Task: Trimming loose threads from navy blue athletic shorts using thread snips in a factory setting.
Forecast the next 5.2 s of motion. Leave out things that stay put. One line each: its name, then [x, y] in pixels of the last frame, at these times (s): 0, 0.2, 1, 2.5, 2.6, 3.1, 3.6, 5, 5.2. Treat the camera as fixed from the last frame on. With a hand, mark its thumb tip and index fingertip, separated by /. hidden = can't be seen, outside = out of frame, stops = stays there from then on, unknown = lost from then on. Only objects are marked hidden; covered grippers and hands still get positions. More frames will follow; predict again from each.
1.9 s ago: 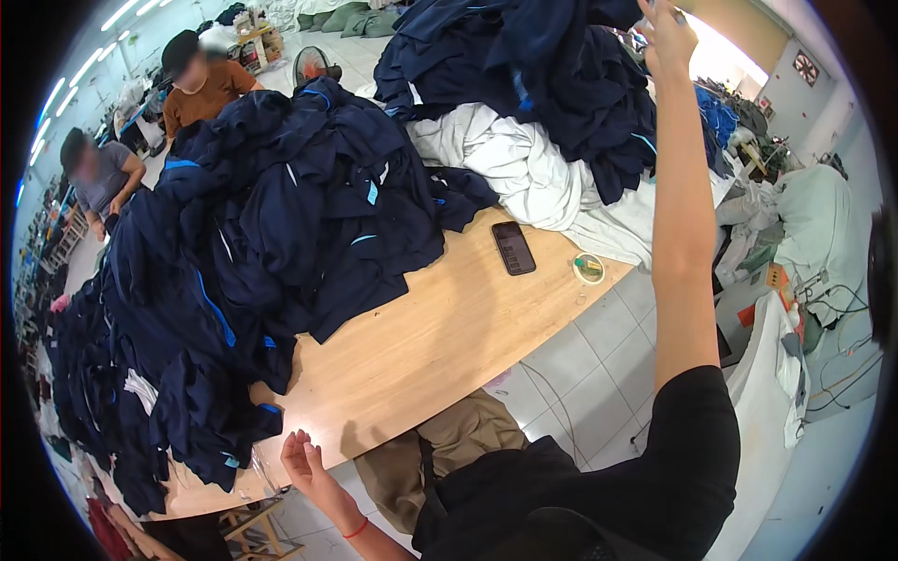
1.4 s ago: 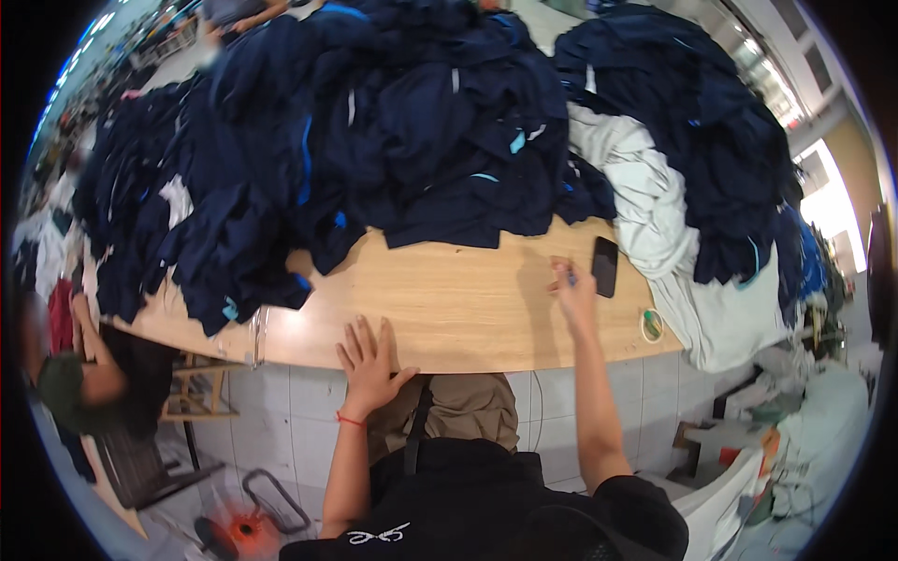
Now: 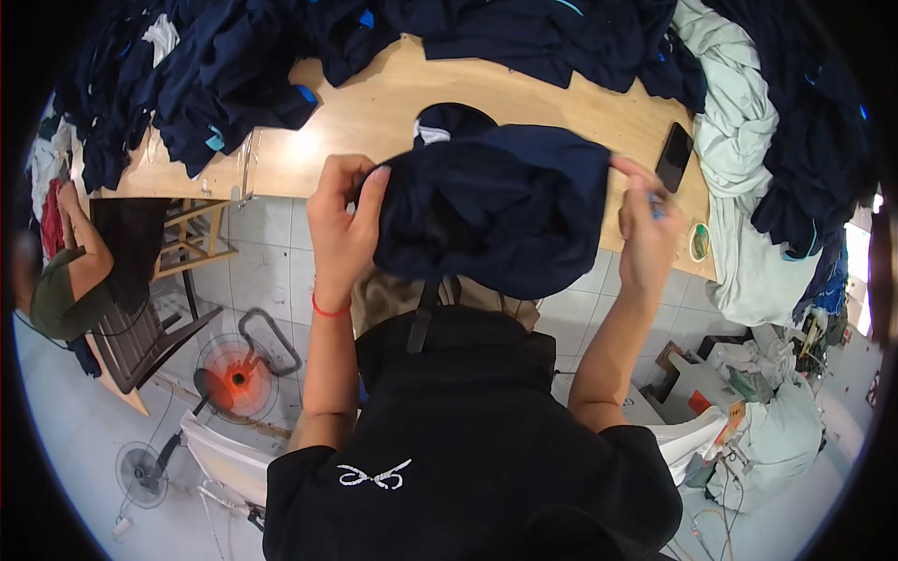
navy blue athletic shorts: [491, 203] [477, 209] [469, 211] [468, 186] [466, 185] [465, 189] [472, 196] stops
blue-handled thread snips: [655, 205] [605, 200] hidden [543, 259] [531, 262] [560, 236] [578, 233] [540, 256] [529, 260]
left hand: [389, 175]/[379, 178] [386, 195]/[377, 198] [314, 183]/[333, 174] [468, 240]/[474, 237] [469, 242]/[477, 238] [468, 232]/[478, 227] [463, 232]/[476, 217] [465, 254]/[479, 232] [467, 262]/[480, 237]
right hand: [641, 183]/[626, 168] [584, 181]/[578, 173] [650, 202]/[641, 196] [494, 245]/[503, 212] [481, 248]/[491, 213] [525, 221]/[523, 227] [547, 218]/[542, 220] [507, 259]/[530, 241] [497, 265]/[524, 245]

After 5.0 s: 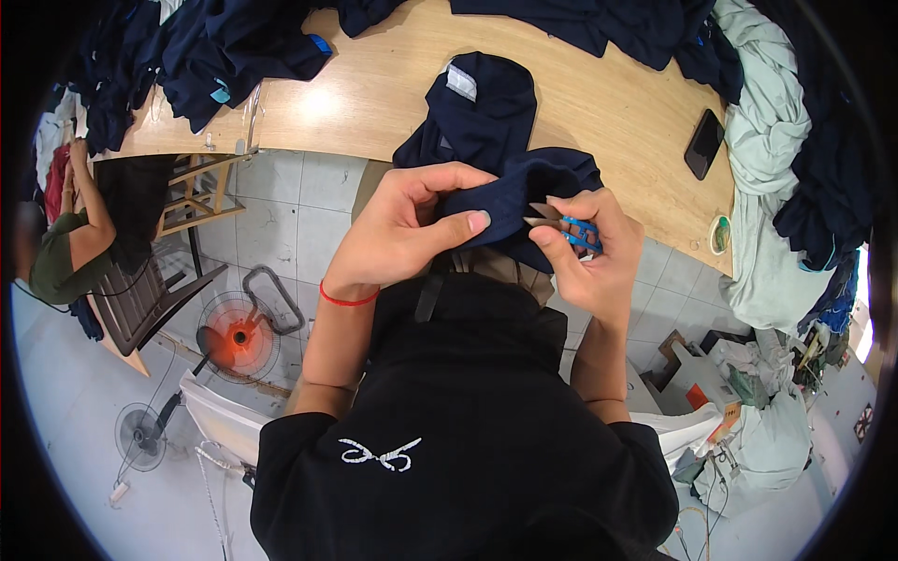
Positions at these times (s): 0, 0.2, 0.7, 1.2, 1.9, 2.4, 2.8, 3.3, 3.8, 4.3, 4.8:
navy blue athletic shorts: [494, 154] [494, 157] [491, 158] [525, 181] [479, 151] [492, 150] [486, 145] [491, 149] [514, 156] [496, 143] [495, 145]
blue-handled thread snips: [567, 227] [554, 230] [610, 204] [684, 180] [687, 192] [661, 221] [667, 233] [673, 265] [653, 256] [613, 195] [624, 194]
left hand: [485, 217]/[501, 194] [487, 226]/[502, 200] [490, 230]/[502, 205] [460, 223]/[448, 206] [278, 139]/[293, 102] [238, 152]/[290, 95] [230, 165]/[285, 108] [215, 171]/[283, 105] [228, 164]/[285, 99] [421, 161]/[419, 141] [518, 242]/[513, 224]
right hand: [530, 227]/[556, 209] [519, 233]/[550, 213] [558, 199]/[588, 165] [673, 180]/[662, 164] [683, 187]/[670, 184] [673, 191]/[653, 180] [677, 202]/[675, 201] [698, 218]/[694, 218] [665, 210]/[675, 211] [613, 165]/[609, 175] [615, 167]/[612, 169]

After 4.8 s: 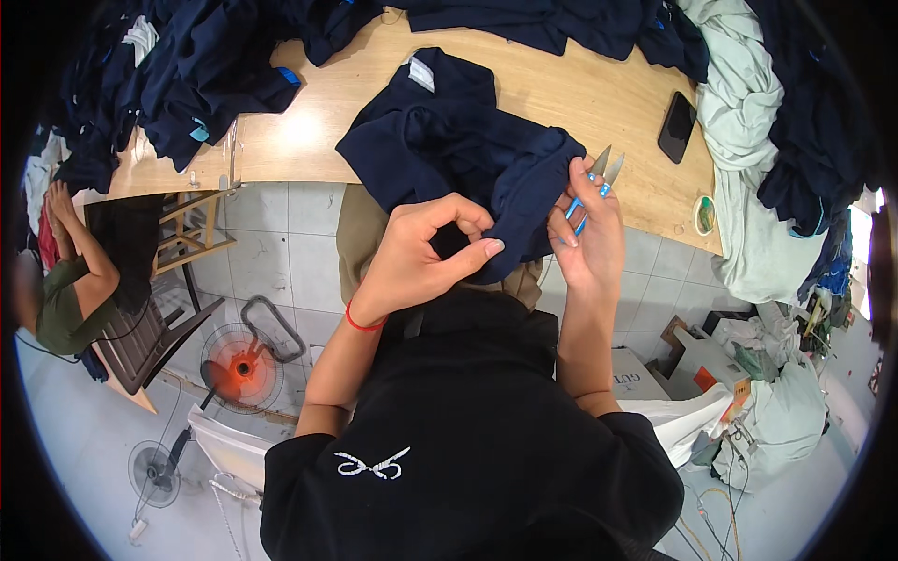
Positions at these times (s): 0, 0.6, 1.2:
blue-handled thread snips: [593, 188] [603, 185] [537, 179]
left hand: [493, 249]/[485, 232] [429, 157]/[422, 139] [404, 173]/[400, 140]
right hand: [581, 163]/[580, 165] [586, 178]/[580, 168] [519, 170]/[507, 172]

